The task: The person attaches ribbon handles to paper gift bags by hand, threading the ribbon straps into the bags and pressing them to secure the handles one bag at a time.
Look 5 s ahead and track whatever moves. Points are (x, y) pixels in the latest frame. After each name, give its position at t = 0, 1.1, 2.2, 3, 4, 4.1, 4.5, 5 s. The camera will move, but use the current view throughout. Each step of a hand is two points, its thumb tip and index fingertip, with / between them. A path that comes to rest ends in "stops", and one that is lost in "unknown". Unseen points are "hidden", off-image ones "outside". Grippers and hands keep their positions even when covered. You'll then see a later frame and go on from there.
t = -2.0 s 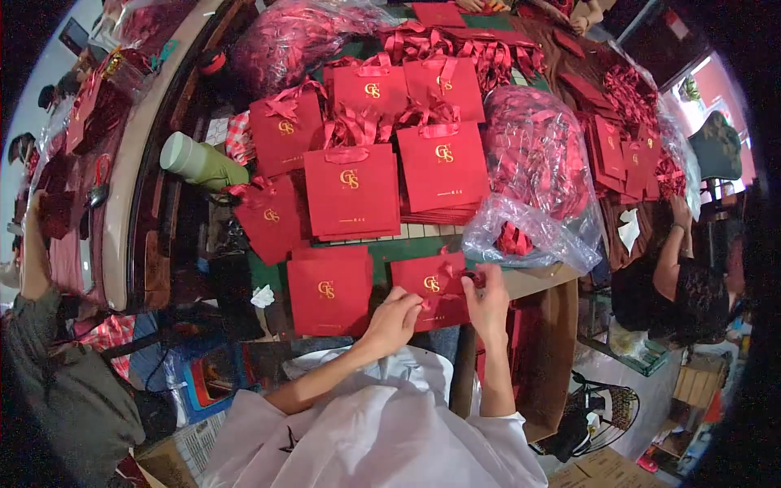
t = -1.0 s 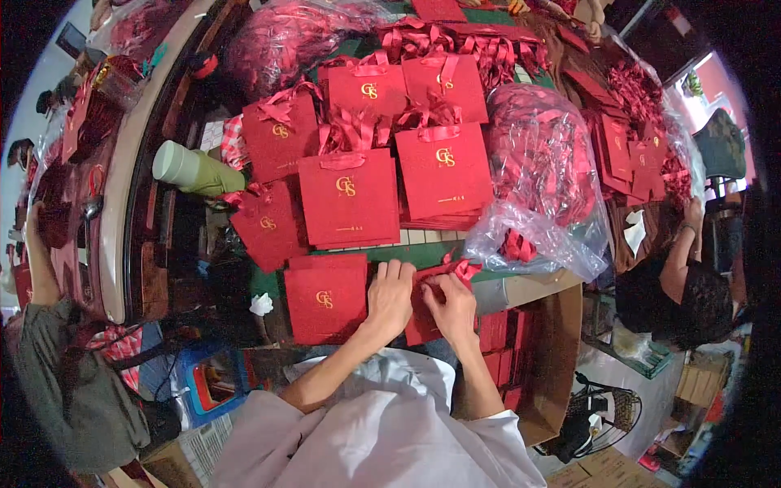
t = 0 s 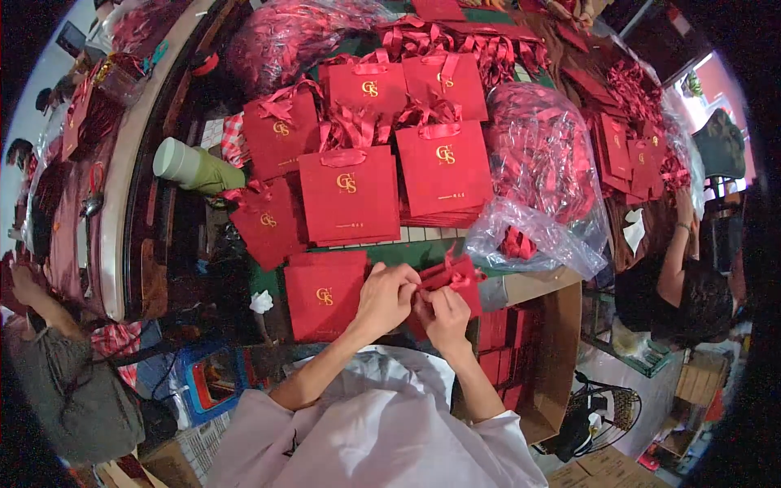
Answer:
red paper gift bag with gold logo: (437, 299) (434, 318) (434, 318) (432, 314) (424, 311) (418, 310) (426, 305) (417, 291)
red satin ribbon handle: (458, 276) (454, 315) (436, 310) (444, 311) (441, 284) (467, 265) (433, 259) (422, 249)
left hand: (411, 286)/(412, 284) (427, 304)/(436, 301) (429, 268)/(421, 265) (442, 285)/(439, 274) (410, 318)/(397, 284) (416, 319)/(404, 284) (427, 324)/(424, 316) (450, 310)/(440, 300)
right hand: (421, 302)/(427, 298) (443, 290)/(440, 290) (449, 266)/(456, 266) (456, 273)/(457, 274) (465, 273)/(469, 261) (437, 283)/(440, 273) (459, 267)/(447, 264) (504, 257)/(510, 256)

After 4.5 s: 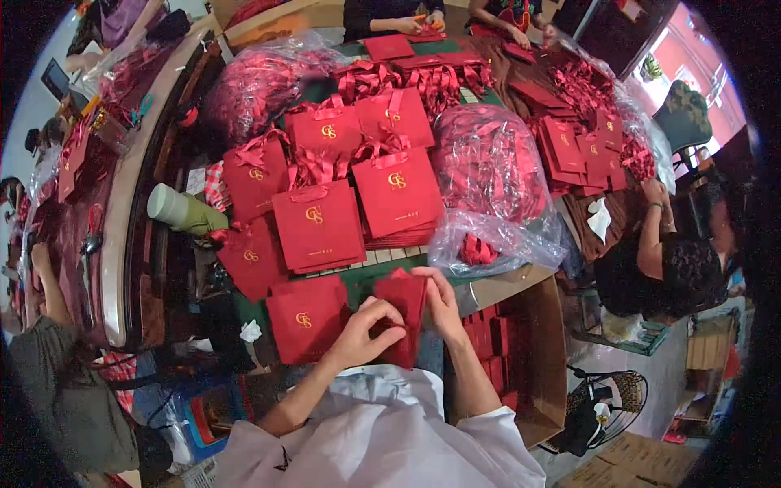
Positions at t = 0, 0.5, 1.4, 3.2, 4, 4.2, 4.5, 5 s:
red paper gift bag with gold logo: (399, 317) (392, 309) (393, 313) (400, 317) (405, 325) (406, 327) stops
red satin ribbon handle: (399, 274) (392, 270) (391, 270) (386, 281) (388, 287) (386, 286) (398, 291) (396, 286)
red satin ribbon handle: hidden (477, 254) (458, 291) (451, 291) (417, 295) (420, 300) (435, 331) (433, 329)
left hand: (401, 333)/(397, 326) (425, 323)/(414, 315) (423, 323)/(421, 320) (400, 299)/(403, 292) (405, 307)/(407, 298) (408, 311)/(405, 301) (409, 314)/(413, 308) (411, 316)/(411, 311)
right hand: (424, 279)/(414, 279) (470, 267)/(476, 265) (436, 309)/(439, 309) (417, 308)/(419, 300) (416, 301)/(423, 296) (423, 299)/(426, 294) (423, 300)/(426, 296) (419, 294)/(416, 293)

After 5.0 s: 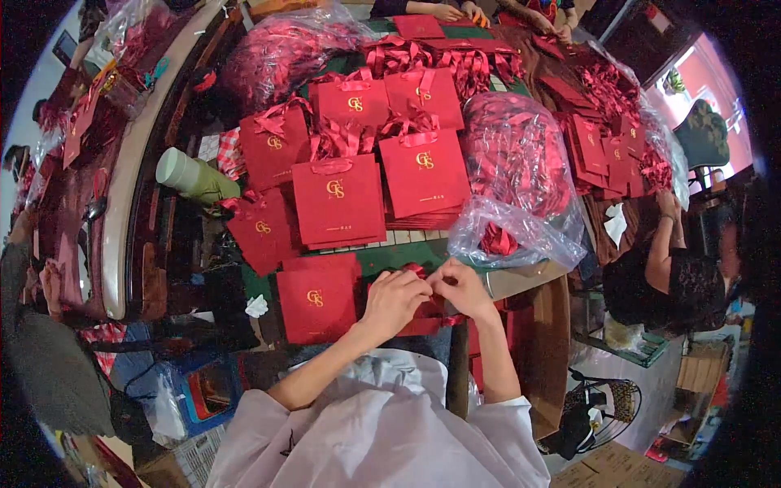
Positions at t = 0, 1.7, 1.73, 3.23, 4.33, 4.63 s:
red paper gift bag with gold logo: (425, 315) (409, 295) (410, 295) (413, 302) (424, 305) (426, 308)
red satin ribbon handle: (447, 317) (446, 304) (447, 304) (446, 276) (453, 280) (457, 281)
left hand: (426, 301)/(426, 297) (417, 329)/(414, 320) (415, 327)/(414, 318) (387, 300)/(393, 278) (395, 287)/(398, 283) (398, 288)/(400, 284)
right hand: (434, 280)/(431, 278) (457, 272)/(456, 278) (458, 272)/(457, 278) (418, 296)/(421, 292) (415, 303)/(420, 299) (414, 306)/(420, 301)

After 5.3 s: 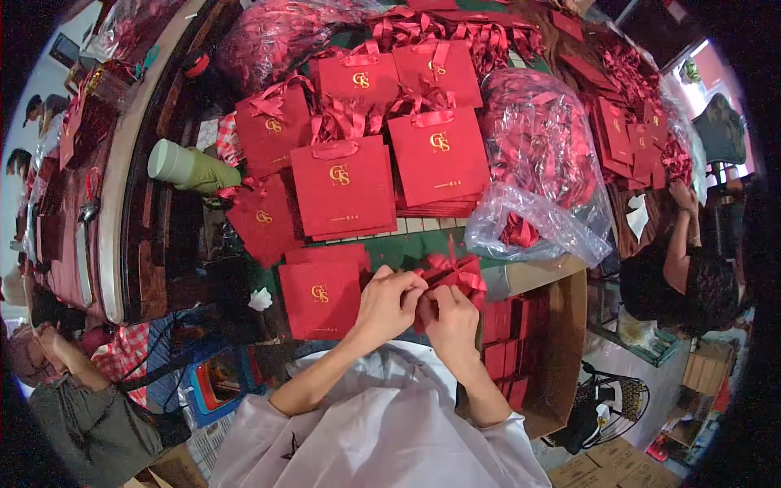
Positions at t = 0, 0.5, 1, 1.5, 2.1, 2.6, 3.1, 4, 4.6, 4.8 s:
red paper gift bag with gold logo: (439, 299) (429, 305) (441, 310) (443, 306) (433, 308) (434, 312) (430, 310) (430, 310) (430, 298) (423, 313)
red satin ribbon handle: (437, 261) (435, 265) (431, 269) (434, 267) (437, 265) hidden hidden hidden (443, 253) (457, 253)
red satin ribbon handle: (470, 279) (470, 275) (451, 322) (436, 298) (428, 300) (436, 302) (425, 303) (438, 318) (442, 298) (463, 262)
left hand: (415, 288)/(419, 284) (421, 293)/(416, 285) (428, 301)/(431, 296) (427, 295)/(427, 292) (420, 258)/(412, 250) (425, 264)/(418, 254) (437, 270)/(425, 255) (444, 287)/(433, 265) (428, 298)/(416, 265) (412, 306)/(405, 273)
right hand: (428, 301)/(436, 300) (432, 296)/(434, 284) (441, 288)/(441, 285) (435, 255)/(435, 256) (452, 251)/(460, 252) (437, 274)/(443, 269) (443, 268)/(444, 261) (446, 283)/(439, 276) (465, 244)/(463, 248) (476, 224)/(471, 228)

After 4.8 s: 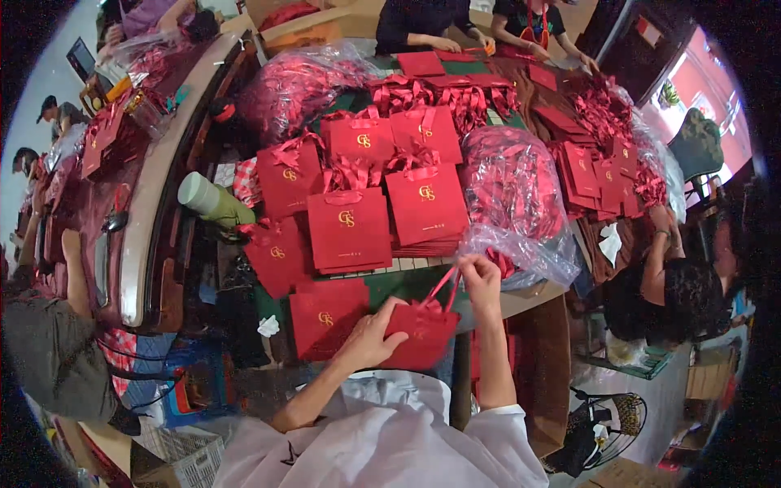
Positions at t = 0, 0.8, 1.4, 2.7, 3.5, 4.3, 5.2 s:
red paper gift bag with gold logo: (416, 337) (392, 346) (299, 290) (289, 257) (279, 257) stops
red paper gift bag with gold logo: (327, 325) (327, 325) (327, 325) (332, 323) (413, 308) stops
red satin ribbon handle: (444, 283) (401, 301) (276, 240) (265, 228) (258, 229) stops
red satin ribbon handle: (449, 290) (406, 309) (284, 244) (270, 229) (262, 230) stops
red satin ribbon handle: hidden hidden hidden hidden hidden (461, 287) (442, 330)
left hand: (407, 330)/(401, 302) (378, 341)/(371, 307) (278, 291)/(268, 263) (270, 265)/(249, 256) (353, 311)/(354, 299) (412, 318)/(420, 304) (421, 299)/(418, 283)
right hand: (460, 261)/(456, 264) (415, 314)/(406, 314) (428, 288)/(420, 291) (360, 331)/(379, 325) (452, 308)/(457, 309) (458, 316)/(463, 314) (459, 307)/(463, 308)

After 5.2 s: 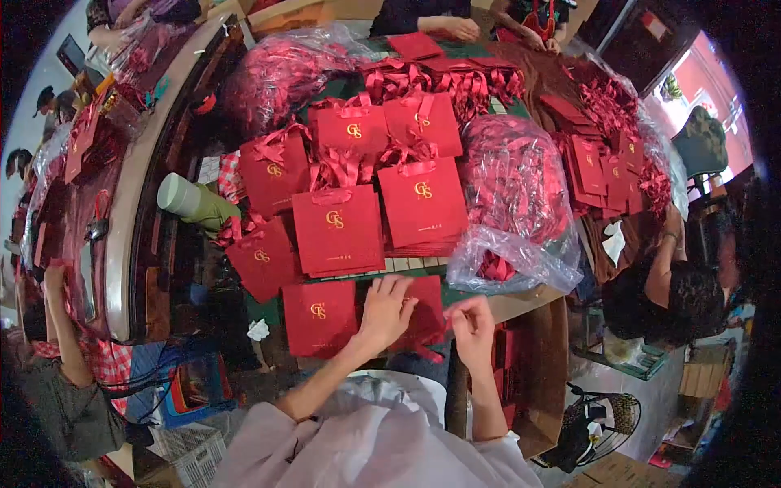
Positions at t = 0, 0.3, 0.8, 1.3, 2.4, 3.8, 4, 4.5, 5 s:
red paper gift bag with gold logo: (409, 312) (409, 313) (410, 319) (414, 324) (417, 335) (406, 323) (419, 324) (415, 319) (411, 315)
red satin ribbon handle: (437, 335) (444, 329) (435, 301) (427, 300) (434, 314) (440, 319) (428, 291) (429, 317) (437, 298)
left hand: (415, 301)/(412, 284) (412, 302)/(410, 279) (413, 302)/(412, 289) (414, 306)/(416, 293) (423, 321)/(426, 318) (418, 294)/(409, 288) (420, 304)/(414, 294) (415, 349)/(417, 350) (406, 333)/(402, 323)
right hand: (455, 311)/(459, 312) (436, 298)/(435, 290) (432, 300)/(435, 297) (431, 300)/(434, 297) (438, 313)/(433, 308) (439, 333)/(448, 336) (430, 310)/(437, 315) (442, 286)/(451, 294) (407, 343)/(407, 328)

